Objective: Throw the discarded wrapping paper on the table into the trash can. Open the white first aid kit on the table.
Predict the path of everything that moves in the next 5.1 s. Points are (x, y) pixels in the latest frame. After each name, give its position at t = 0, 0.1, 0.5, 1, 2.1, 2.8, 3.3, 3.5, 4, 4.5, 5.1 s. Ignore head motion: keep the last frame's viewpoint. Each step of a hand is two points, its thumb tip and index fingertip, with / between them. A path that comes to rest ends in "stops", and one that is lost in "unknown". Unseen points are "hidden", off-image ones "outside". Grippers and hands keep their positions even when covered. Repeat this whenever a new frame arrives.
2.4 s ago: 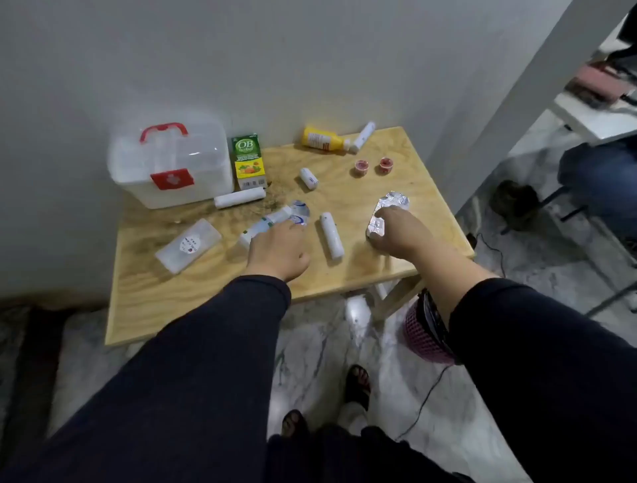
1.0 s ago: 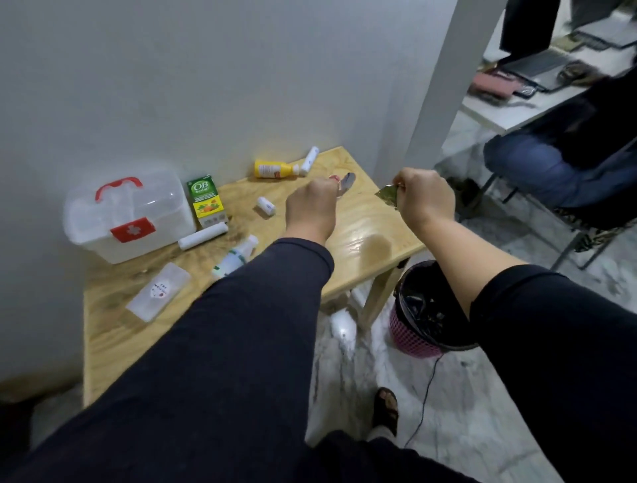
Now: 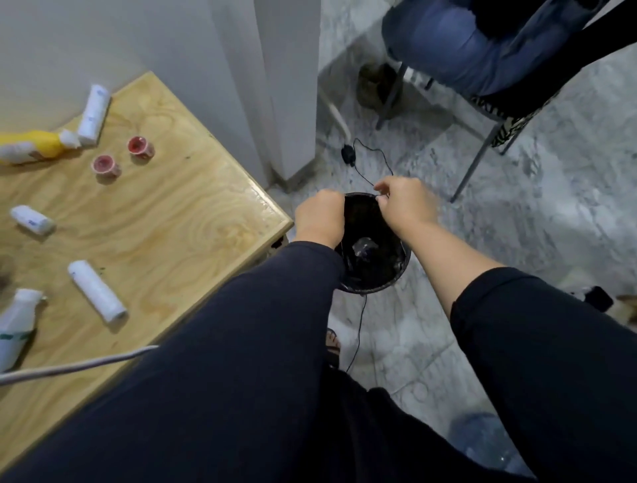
left hand: (327, 210)/(336, 207) (321, 204)/(329, 198) (221, 217)/(224, 201) outside outside outside outside outside outside outside outside
right hand: (381, 193)/(378, 185) (375, 188)/(371, 181) (269, 205)/(271, 182) outside outside outside outside outside outside outside outside

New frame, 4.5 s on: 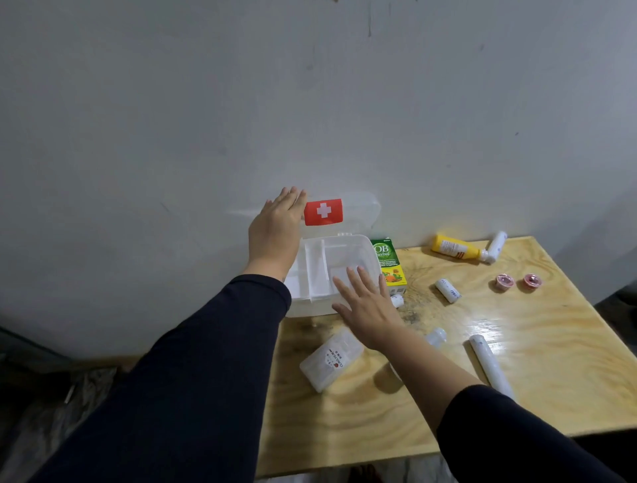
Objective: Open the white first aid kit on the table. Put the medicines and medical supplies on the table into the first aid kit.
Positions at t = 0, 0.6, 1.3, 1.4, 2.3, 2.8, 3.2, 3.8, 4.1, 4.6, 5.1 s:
green and yellow medicine box: (388, 264) (388, 264) (388, 264) (386, 260) (404, 242) (347, 267) (338, 278) (337, 292) stops
clear plastic case with label: (331, 359) (331, 359) (331, 359) (331, 359) (331, 359) (331, 359) (331, 359) (331, 359) (331, 359) (322, 365) (346, 340)
left hand: (281, 214)/(297, 180) (318, 211)/(296, 170) (316, 276)/(291, 243) (315, 286)/(292, 256) (314, 289)/(293, 266) (315, 289)/(293, 266) (315, 290)/(294, 265) (316, 289)/(294, 265) (315, 292)/(294, 265) (314, 299)/(294, 271) (314, 299)/(295, 272)
right hand: (332, 298)/(335, 273) (337, 316)/(336, 287) (392, 281)/(395, 261) (390, 286)/(392, 265) (415, 271)/(435, 235) (364, 276)/(360, 247) (351, 280)/(343, 267) (346, 279)/(342, 258) (354, 294)/(351, 288) (335, 369)/(318, 333) (355, 354)/(344, 310)

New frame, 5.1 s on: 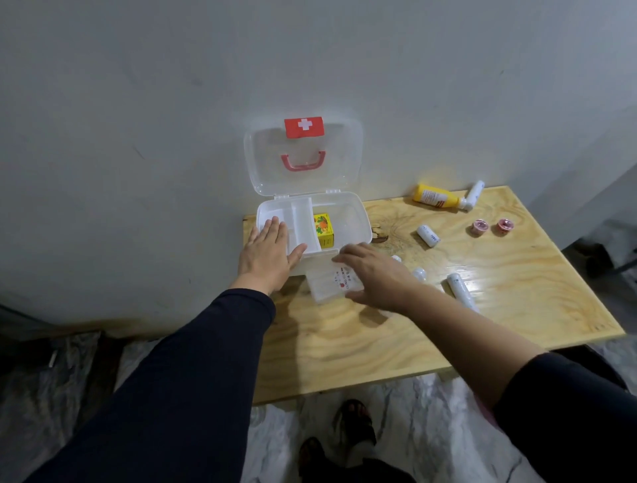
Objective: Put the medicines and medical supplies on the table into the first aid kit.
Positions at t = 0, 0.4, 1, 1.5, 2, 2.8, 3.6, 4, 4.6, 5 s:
clear plastic case with label: (333, 279) (353, 218) (324, 226) stops
white bottle with green label: (417, 276) (417, 276) (417, 276) (417, 276) (417, 276) (410, 282) (347, 205) (342, 220) stops
left hand: (301, 243)/(280, 220) (301, 243)/(281, 220) (300, 241)/(280, 218) (301, 243)/(280, 219) (300, 243)/(279, 220) (299, 243)/(279, 220) (301, 242)/(280, 220) (301, 242)/(281, 219) (303, 239)/(284, 220) (384, 185)/(380, 195)
right hand: (342, 291)/(331, 252) (365, 227)/(360, 195) (326, 236)/(324, 208) (331, 228)/(338, 221) (412, 237)/(421, 226) (402, 265)/(423, 269) (343, 211)/(352, 187) (347, 218)/(340, 200) (356, 199)/(365, 178) (447, 212)/(449, 200)

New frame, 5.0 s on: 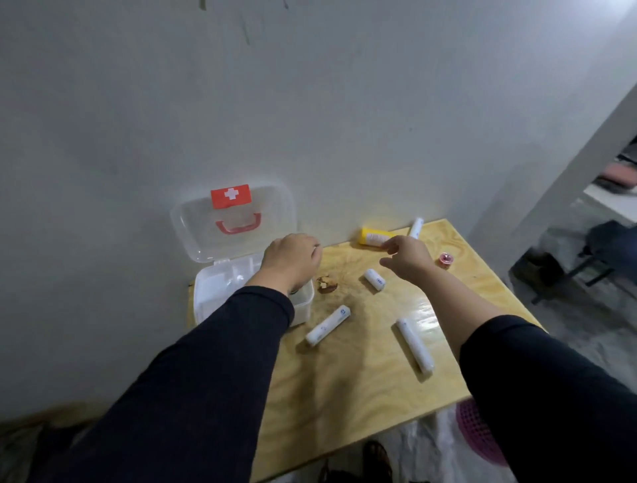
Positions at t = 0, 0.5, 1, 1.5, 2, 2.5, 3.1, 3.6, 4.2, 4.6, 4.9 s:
yellow bottle with white cap: (376, 238) (376, 238) (376, 237) (367, 235) (289, 265) (289, 291) (292, 285) stops
long white bandage roll: (415, 345) (415, 345) (415, 345) (415, 345) (415, 345) (415, 345) (410, 338) (405, 332) (356, 319) (326, 311) (330, 258)
long white bandage roll: (327, 326) (327, 326) (327, 326) (327, 326) (327, 326) (327, 326) (327, 326) (327, 326) (324, 321) (326, 306) (324, 259)
left hand: (316, 243)/(316, 251) (363, 256)/(360, 252) (356, 257)/(355, 252) (330, 256)/(331, 249) (257, 304)/(238, 279) (255, 309)/(231, 284) stops
right hand: (384, 259)/(384, 245) (409, 243)/(399, 231) (402, 235)/(395, 231) (378, 208)/(374, 201) (292, 238)/(291, 227) (292, 281)/(286, 269) (350, 290)/(351, 279) (406, 324)/(406, 332) (317, 313)/(339, 304) (330, 316)/(328, 298) (323, 266)/(333, 240)

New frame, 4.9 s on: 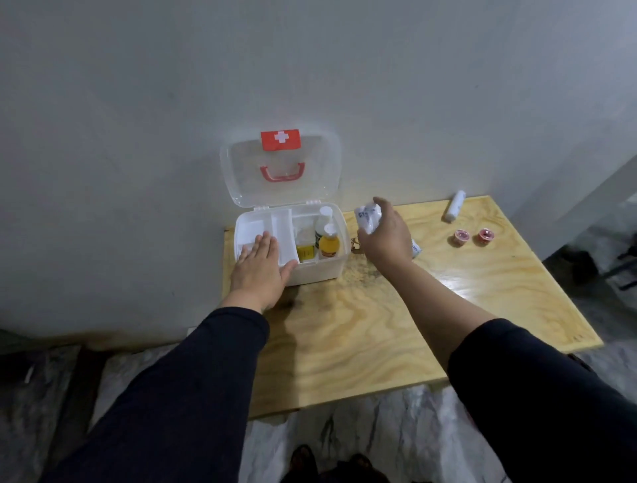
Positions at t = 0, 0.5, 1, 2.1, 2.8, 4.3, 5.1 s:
long white bandage roll: (373, 215) (296, 210) (300, 240) stops
long white bandage roll: (363, 218) (289, 219) (301, 247) (304, 253) stops
medium white bandage roll: (455, 205) (455, 205) (455, 205) (455, 205) (439, 210) (295, 203) hidden
short white bandage roll: (415, 248) (415, 248) (415, 248) (415, 248) (415, 248) (282, 223) (253, 254)
left hand: (292, 258)/(271, 233) (291, 258)/(269, 233) (294, 257)/(271, 232) (398, 217)/(389, 225) (400, 216)/(393, 226) (269, 251)/(245, 224) (256, 261)/(238, 236)
right hand: (366, 223)/(378, 198) (289, 226)/(295, 192) (294, 259)/(298, 224) (466, 222)/(455, 209) (447, 202)/(442, 200) (276, 219)/(293, 222) (280, 233)/(278, 224)

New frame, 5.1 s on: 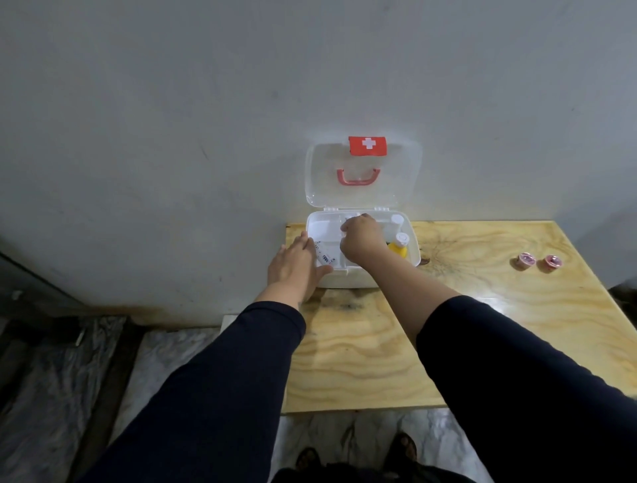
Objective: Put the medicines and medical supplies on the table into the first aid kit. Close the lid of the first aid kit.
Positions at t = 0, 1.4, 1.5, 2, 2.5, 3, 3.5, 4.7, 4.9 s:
white first aid kit with hinged lid: (362, 219) (362, 219) (362, 219) (362, 219) (362, 219) (362, 219) (362, 219) (368, 242) (365, 243)
small red tape roll: (526, 260) (526, 260) (525, 258) (514, 269) (430, 199) (322, 223) (317, 231) hidden hidden
left hand: (330, 261)/(311, 234) (512, 249)/(503, 244) (507, 248)/(498, 245) (493, 256)/(484, 253) (402, 219)/(400, 212) (327, 255)/(311, 235) (326, 254)/(313, 238) (339, 203)/(325, 187) (352, 232)/(338, 209)
right hand: (351, 236)/(348, 227) (524, 258)/(540, 248) (521, 258)/(530, 249) (522, 269)/(509, 263) (427, 207)/(423, 194) (330, 228)/(312, 218) (329, 232)/(310, 219) (384, 238)/(375, 217) (382, 266)/(373, 246)

